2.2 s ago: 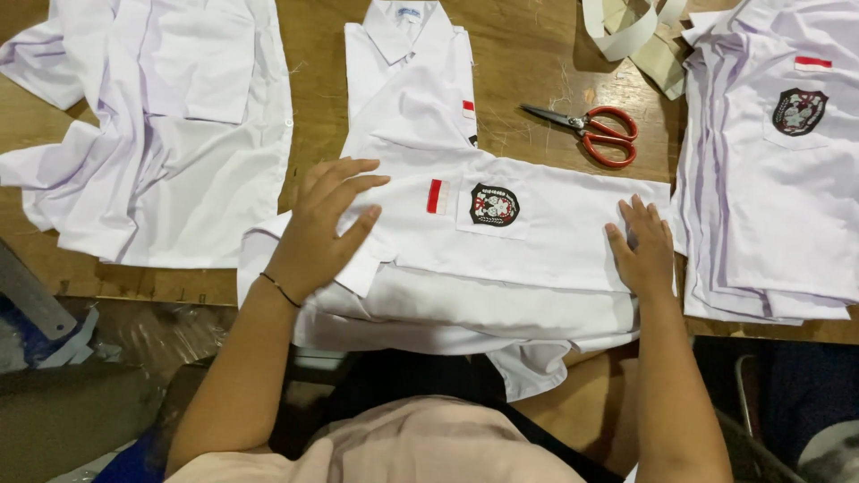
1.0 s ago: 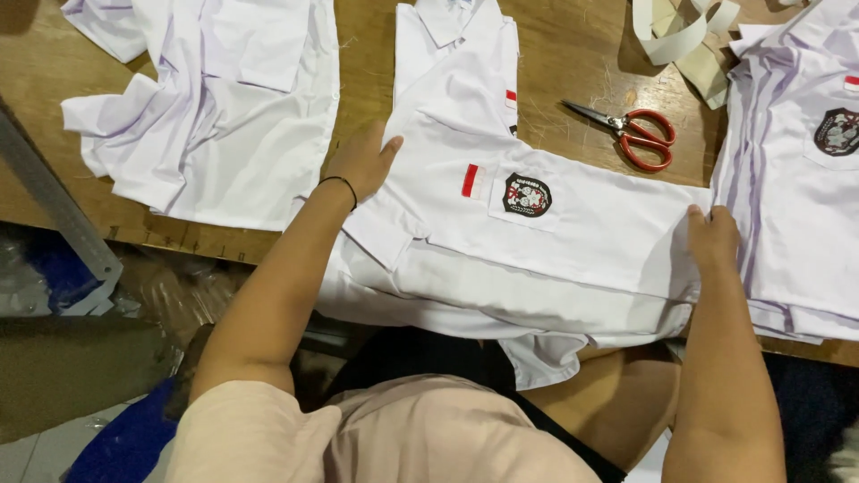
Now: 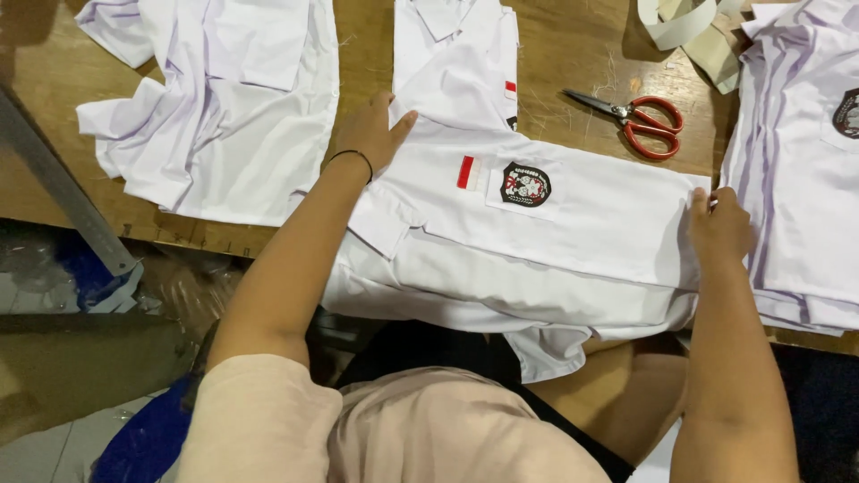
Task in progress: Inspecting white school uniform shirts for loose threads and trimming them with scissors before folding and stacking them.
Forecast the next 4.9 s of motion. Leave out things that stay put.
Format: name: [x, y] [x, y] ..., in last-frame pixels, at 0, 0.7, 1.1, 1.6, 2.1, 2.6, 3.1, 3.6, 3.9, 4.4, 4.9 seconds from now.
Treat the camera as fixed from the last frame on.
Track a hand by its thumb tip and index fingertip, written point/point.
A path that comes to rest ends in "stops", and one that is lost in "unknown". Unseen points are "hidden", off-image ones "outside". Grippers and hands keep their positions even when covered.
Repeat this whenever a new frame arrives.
left hand: [412, 111]/[389, 100] [397, 108]/[388, 102] [458, 71]/[431, 49] [462, 52]/[462, 45] [482, 75]/[464, 40] [473, 79]/[455, 63] [480, 88]/[452, 87] [483, 50]/[477, 56] [496, 15]/[483, 26] [504, 82]/[462, 83] [465, 103]/[462, 92]

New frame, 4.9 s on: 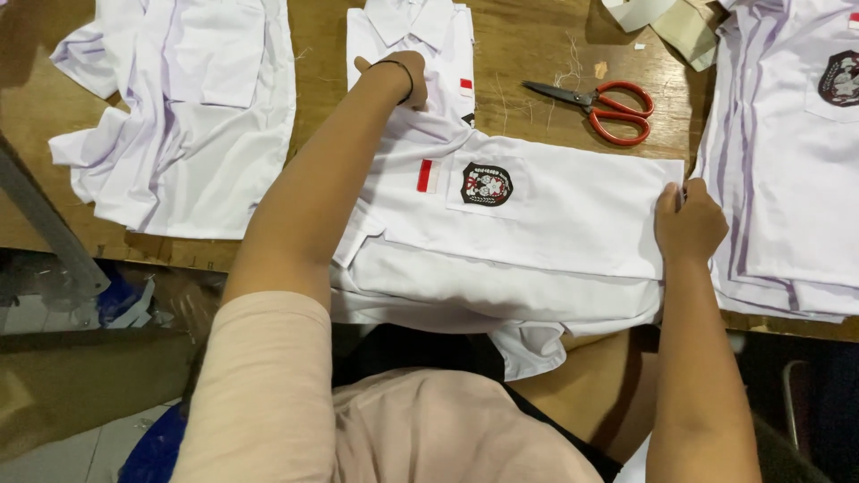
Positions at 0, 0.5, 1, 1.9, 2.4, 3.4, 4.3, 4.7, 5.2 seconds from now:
white uniform shirt with badge and flag patch: [462, 229] [467, 223] [461, 228] [453, 216] [456, 219] [454, 210] [456, 217] [449, 215] [451, 211]
left hand: [417, 104]/[411, 94] [467, 58]/[485, 32] [469, 22]/[467, 34] [383, 79]/[378, 78] [369, 79]/[366, 86] [365, 75]/[362, 87] [435, 140]/[442, 105] [437, 143]/[447, 113] [420, 131]/[390, 67]
right hand: [675, 187]/[681, 203] [677, 189]/[682, 208] [676, 191]/[682, 205] [396, 47]/[436, 52] [424, 24]/[424, 23] [467, 67]/[465, 62] [421, 33]/[430, 41] [413, 30]/[423, 40] [391, 87]/[384, 61]

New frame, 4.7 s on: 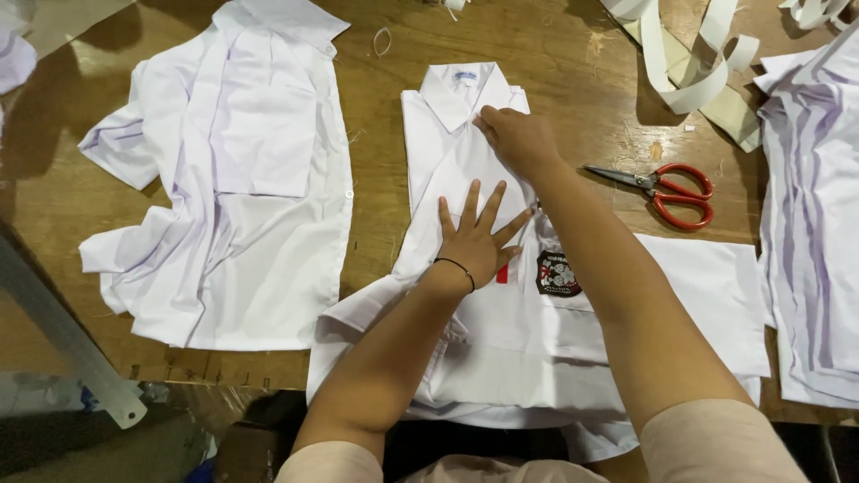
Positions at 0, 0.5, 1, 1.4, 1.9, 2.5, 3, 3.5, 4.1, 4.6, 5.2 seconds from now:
white uniform shirt with badge and flag patch: [526, 313] [529, 310] [529, 313] [539, 313] [550, 319] [561, 326] [563, 335] [551, 329] stops
left hand: [521, 245]/[527, 210] [492, 224]/[467, 164] [502, 226]/[471, 172] [516, 229]/[480, 178] [573, 286]/[561, 249] [576, 290]/[561, 251] unknown
right hand: [482, 122]/[489, 130] [468, 184]/[457, 155] [471, 164]/[461, 134] [549, 247]/[558, 208] [577, 279]/[585, 241] [691, 303]/[702, 271] [736, 310]/[753, 283] [627, 302]/[622, 267] [714, 295]/[718, 267] [721, 294]/[730, 267] [720, 296]/[738, 266]

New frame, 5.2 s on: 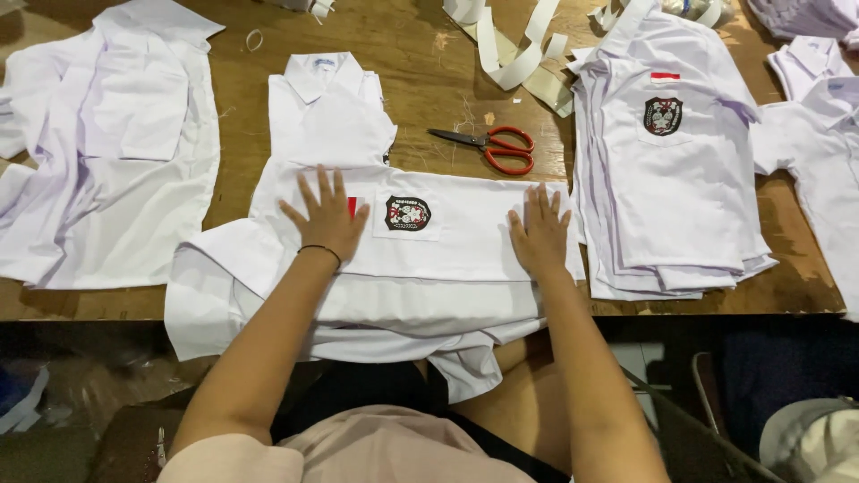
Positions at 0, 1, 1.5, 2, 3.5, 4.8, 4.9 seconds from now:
left hand: [363, 207]/[335, 173] [373, 211]/[355, 184] [342, 215]/[317, 187] [427, 234]/[418, 207] [406, 270]/[402, 267] [405, 264]/[396, 274] [399, 259]/[393, 263]
right hand: [511, 210]/[530, 190] [504, 212]/[522, 192] [542, 214]/[562, 197] [423, 239]/[428, 211] [503, 222]/[518, 203] stops

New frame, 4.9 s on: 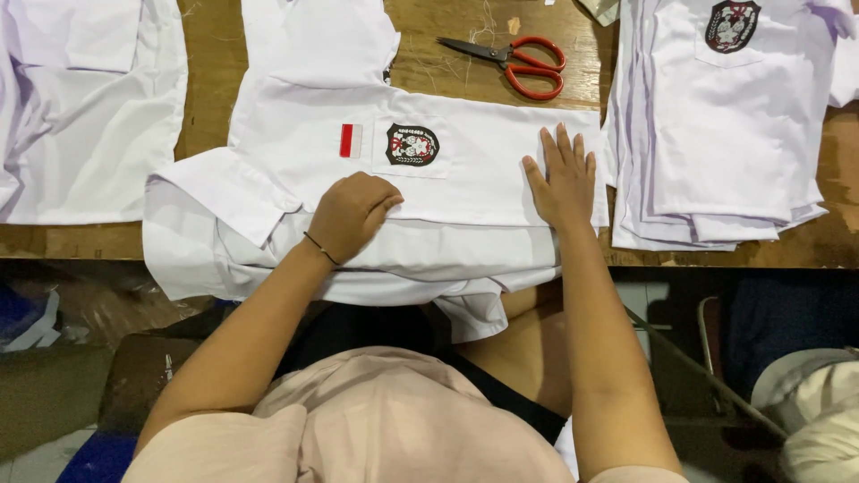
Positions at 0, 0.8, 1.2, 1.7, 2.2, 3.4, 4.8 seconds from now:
left hand: [402, 198]/[395, 202] [300, 142]/[304, 138] [301, 149]/[300, 144] stops

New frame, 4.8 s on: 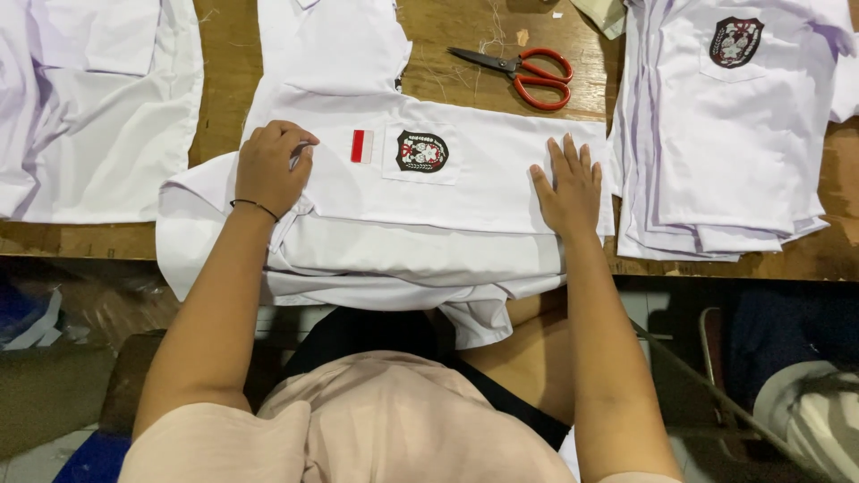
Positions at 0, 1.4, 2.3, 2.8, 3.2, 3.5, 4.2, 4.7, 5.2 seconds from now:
left hand: [307, 151]/[310, 149] [308, 149]/[309, 148] [308, 150]/[311, 147] [308, 150]/[305, 125] [285, 156]/[268, 126] [297, 134]/[275, 96] [383, 164]/[367, 128] [383, 162]/[367, 128] unknown
right hand: [533, 165]/[551, 144] [532, 165]/[550, 144] [532, 164]/[550, 143] [533, 165]/[550, 142] [557, 172]/[575, 148] [534, 161]/[557, 134] [493, 166]/[503, 139] [506, 164]/[517, 140] unknown

